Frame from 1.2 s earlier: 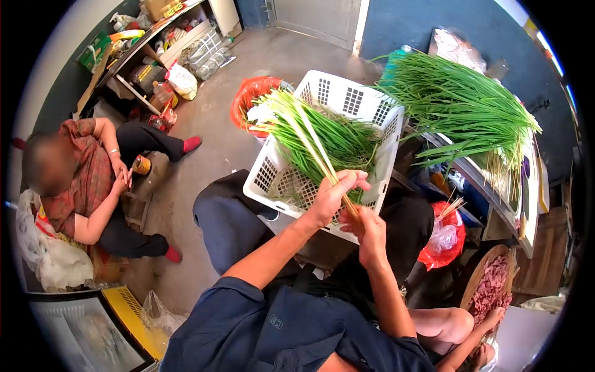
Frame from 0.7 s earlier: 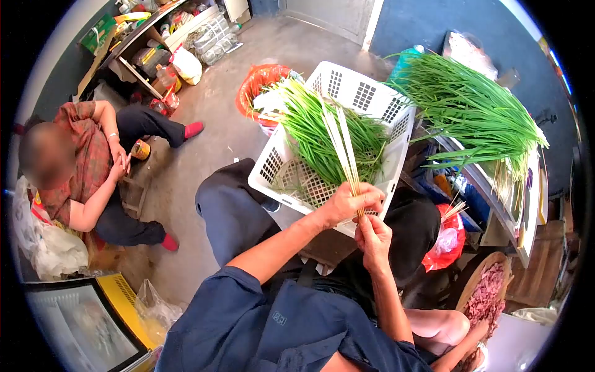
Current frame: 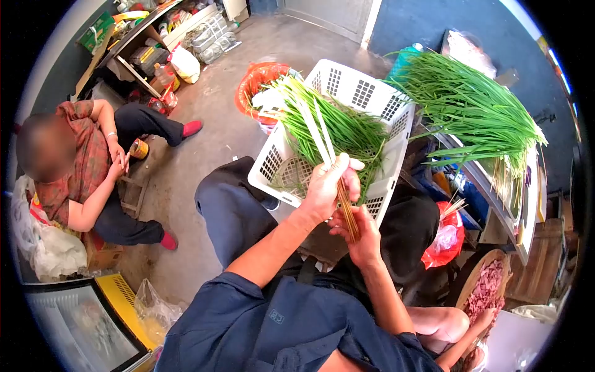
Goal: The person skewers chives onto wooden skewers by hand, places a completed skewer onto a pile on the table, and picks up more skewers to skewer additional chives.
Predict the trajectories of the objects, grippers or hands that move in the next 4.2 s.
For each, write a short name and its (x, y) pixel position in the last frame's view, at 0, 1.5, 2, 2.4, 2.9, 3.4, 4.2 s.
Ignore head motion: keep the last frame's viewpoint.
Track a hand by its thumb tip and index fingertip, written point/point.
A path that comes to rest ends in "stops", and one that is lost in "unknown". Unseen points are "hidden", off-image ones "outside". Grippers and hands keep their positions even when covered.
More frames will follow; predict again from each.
bundle of wooden skewers: (332, 167) (385, 152) (371, 150) (374, 151) (377, 147) (392, 152) (383, 155)
left hand: (340, 153)/(357, 164) (281, 116)/(280, 120) (277, 124)/(273, 129) (278, 140)/(272, 137) (315, 103)/(315, 100) (325, 100)/(325, 99) (314, 114)/(316, 107)
right hand: (362, 206)/(340, 212) (375, 167)/(374, 167) (365, 169)/(362, 171) (369, 169)/(365, 172) (373, 168)/(369, 170) (385, 169)/(382, 171) (377, 175)/(374, 178)

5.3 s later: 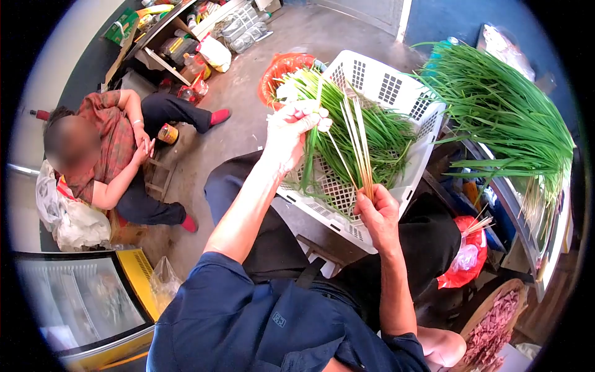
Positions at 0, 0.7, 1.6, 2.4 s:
bundle of wooden skewers: (362, 158) (373, 160) (380, 165) (368, 159)
single green chive stalk: (312, 138) (314, 143) (345, 186) (341, 183)
left hand: (316, 115)/(317, 108) (322, 121)/(327, 116) (356, 176)/(357, 180) (292, 128)/(287, 128)

